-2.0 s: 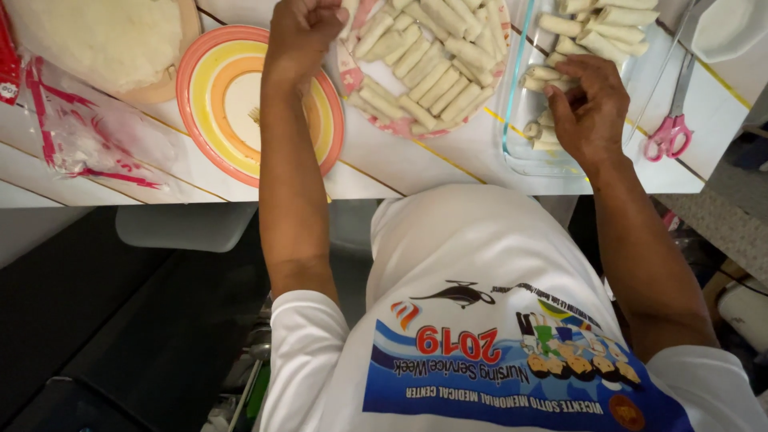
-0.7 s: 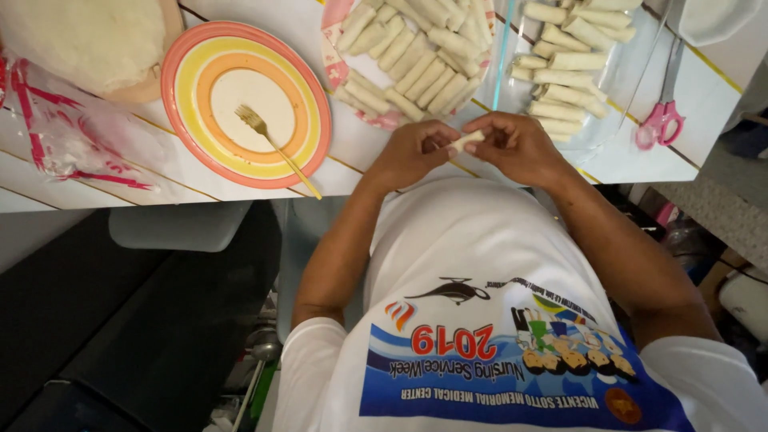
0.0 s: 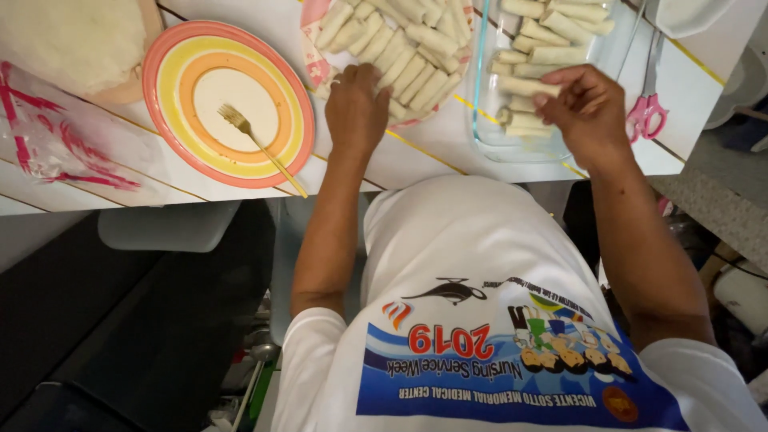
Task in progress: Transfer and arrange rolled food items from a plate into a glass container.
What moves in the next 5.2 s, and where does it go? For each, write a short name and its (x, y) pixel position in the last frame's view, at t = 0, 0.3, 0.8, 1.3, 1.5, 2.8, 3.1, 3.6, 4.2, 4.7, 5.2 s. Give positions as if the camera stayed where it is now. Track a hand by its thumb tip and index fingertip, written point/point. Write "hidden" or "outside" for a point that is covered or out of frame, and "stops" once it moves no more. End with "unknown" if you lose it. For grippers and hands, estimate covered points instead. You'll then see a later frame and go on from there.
pale spring roll: (528, 88) (569, 60) (574, 31) (576, 18) (576, 18) (576, 18) (576, 18) (576, 18) hidden hidden hidden
pale spring roll: (394, 108) (394, 108) (394, 108) (394, 108) (394, 108) (395, 113) (417, 110) (480, 104) (515, 106) (520, 107) (527, 107)
pale spring roll: (390, 52) (390, 52) (390, 52) (390, 52) (390, 52) (390, 52) (390, 52) (390, 52) (390, 52) (400, 70) (383, 72)
left hand: (387, 90)/(375, 78) (390, 90)/(375, 82) (349, 80)/(349, 72) (374, 110)/(374, 85) (368, 103)/(366, 97) (389, 123)/(375, 115) (356, 104)/(355, 91) (384, 98)/(368, 84) (396, 94)/(379, 89) (400, 97)/(385, 87) (379, 91)/(372, 85)
right hand: (535, 96)/(546, 83) (578, 69)/(592, 57) (583, 39)/(592, 27) (563, 58)/(572, 35) (524, 81)/(531, 61) (391, 126)/(389, 109) (413, 125)/(419, 111) (473, 122)/(488, 110) (510, 122)/(529, 112) (516, 121)/(534, 111) (524, 119)/(544, 115)

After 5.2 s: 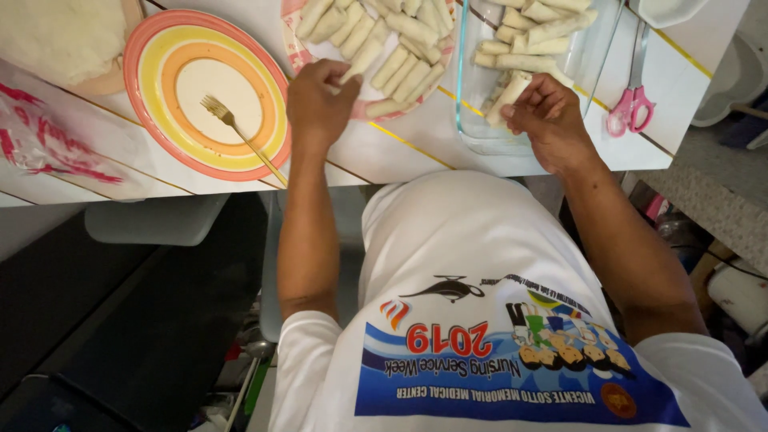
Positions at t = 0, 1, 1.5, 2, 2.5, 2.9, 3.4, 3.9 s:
pale spring roll: (509, 97) (551, 70) (550, 79) (532, 83) (522, 85) stops
pale spring roll: (362, 60) (515, 72) (526, 64) stops
pale spring roll: (390, 67) (390, 67) (390, 67) (390, 67) (390, 67) (393, 66) (367, 55) (371, 39)
left hand: (357, 79)/(350, 73) (492, 87)/(492, 71) (502, 79)/(498, 70) (374, 88)/(371, 67) (384, 86)/(378, 66) (385, 87)/(380, 69) (358, 79)/(353, 59) (376, 69)/(362, 49)
right hand: (503, 108)/(524, 103) (560, 87)/(563, 61) (552, 93)/(557, 73) (543, 88)/(538, 74) (527, 92)/(532, 77) (527, 91)/(532, 76) (527, 95)/(533, 78) (526, 98)/(533, 83)

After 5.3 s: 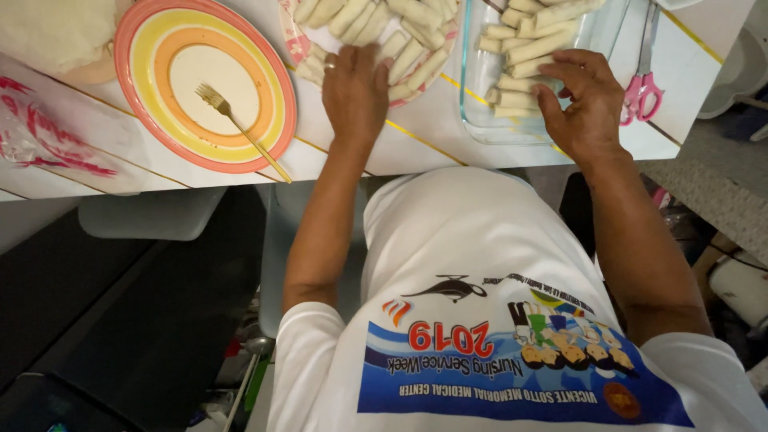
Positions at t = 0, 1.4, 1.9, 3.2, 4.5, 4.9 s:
pale spring roll: (426, 70) (434, 80) (450, 104) (451, 101) (400, 57) (401, 63)
left hand: (386, 62)/(375, 47) (430, 88)/(424, 91) (442, 102)/(451, 112) (443, 109)/(440, 85) (398, 69)/(383, 49) (366, 73)/(354, 55)
right hand: (536, 83)/(541, 70) (518, 89)/(527, 65) (465, 112)/(463, 57) (457, 109)/(459, 89) (470, 114)/(476, 85) (475, 117)/(480, 88)

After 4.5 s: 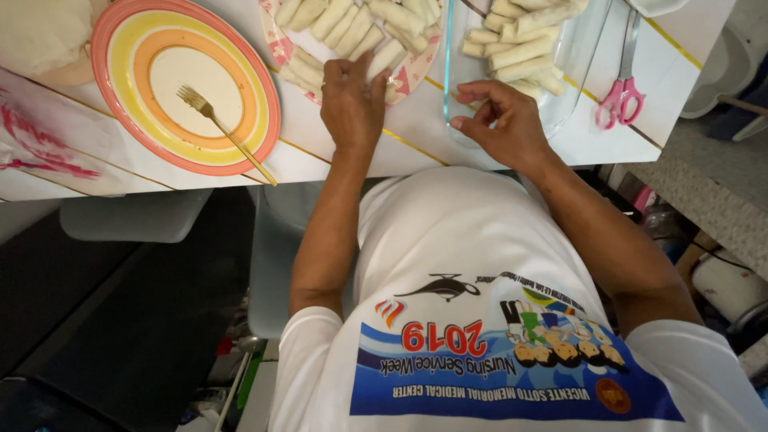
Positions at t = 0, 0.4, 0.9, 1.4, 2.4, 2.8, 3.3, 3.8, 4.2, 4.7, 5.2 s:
pale spring roll: (390, 92) (390, 92) (371, 99) (374, 100) (388, 94) (401, 74) (395, 72) stops
pink floral plate: (352, 32) (352, 32) (352, 32) (352, 32) (352, 32) (352, 32) (352, 32) (352, 32) (350, 30) (343, 19) (333, 11)
left hand: (384, 73)/(368, 53) (350, 78)/(338, 60) (362, 112)/(352, 94) (365, 111)/(359, 95) (381, 112)/(373, 98) (392, 98)/(383, 81) (370, 114)/(356, 115) (357, 113)/(345, 116) (351, 110)/(340, 111) (330, 98)/(317, 96) (304, 84)/(289, 73)
right hand: (455, 120)/(460, 91) (460, 122)/(464, 93) (457, 125)/(461, 97) (459, 126)/(463, 102) (460, 132)/(463, 107) (459, 130)/(462, 108) (461, 130)/(464, 106) (464, 131)/(465, 108) (459, 128)/(461, 105) (450, 124)/(451, 101) (407, 76)/(416, 56)

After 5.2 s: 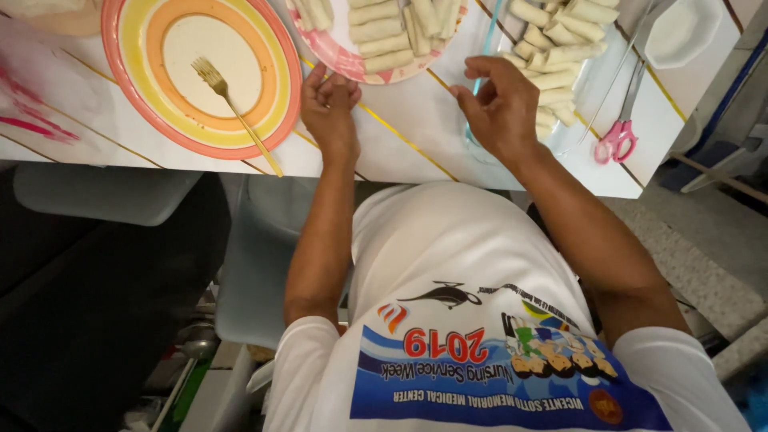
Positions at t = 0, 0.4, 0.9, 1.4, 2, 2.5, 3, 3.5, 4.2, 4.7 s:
pale spring roll: (427, 17) (427, 17) (415, 9) outside outside (405, 3) (403, 51) (419, 79) (438, 97) (531, 120)
left hand: (339, 79)/(323, 66) (388, 66)/(379, 51) (422, 24)/(412, 24) (369, 9)/outside (405, 24)/outside (409, 25)/(411, 10) (414, 52)/(401, 40) (408, 65)/(396, 58) (420, 77)/(415, 78) (395, 70)/(390, 58)
right hand: (455, 86)/(468, 68) (431, 71)/(446, 27) (418, 94)/(422, 41) (430, 104)/(432, 74) (415, 101)/(423, 64) (414, 103)/(423, 61) (414, 109)/(418, 80) (417, 103)/(428, 67) (436, 110)/(436, 94) (531, 122)/(538, 106)

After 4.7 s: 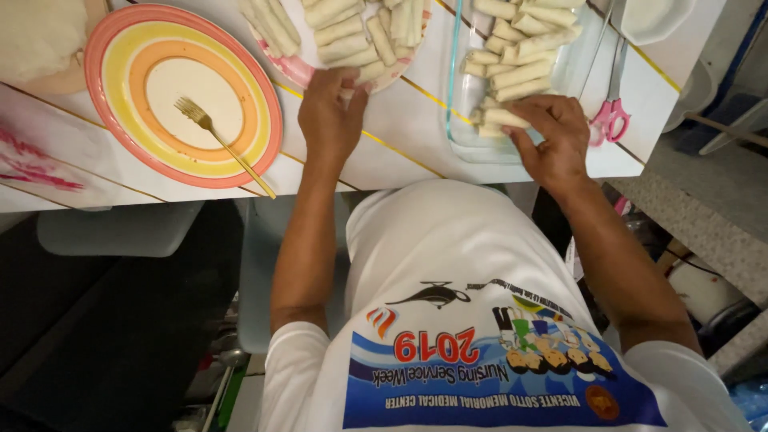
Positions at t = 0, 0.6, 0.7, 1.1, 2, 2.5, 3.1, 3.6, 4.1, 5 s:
pale spring roll: (380, 41) (380, 41) (380, 41) (385, 39) (402, 84) (487, 128) (523, 106) stops
pale spring roll: hidden hidden hidden hidden (400, 21) (400, 21) (400, 21) (401, 31) (381, 29) (336, 34)
left hand: (362, 87)/(356, 76) (376, 49)/(363, 11) (378, 44)/(364, 19) (380, 36)/(367, 21) (388, 80)/(384, 67) (475, 123)/(468, 112) (404, 81)/(387, 72) (416, 39)/(391, 35) (384, 40)/(370, 29) (330, 54)/(319, 28)
right hand: (506, 121)/(509, 105) (509, 123)/(514, 102) (510, 122)/(516, 102) (510, 123)/(515, 104) (498, 130)/(517, 103) (485, 137)/(488, 115) (519, 121)/(532, 99) (512, 135)/(530, 112) (464, 131)/(473, 111) (390, 92)/(416, 37)

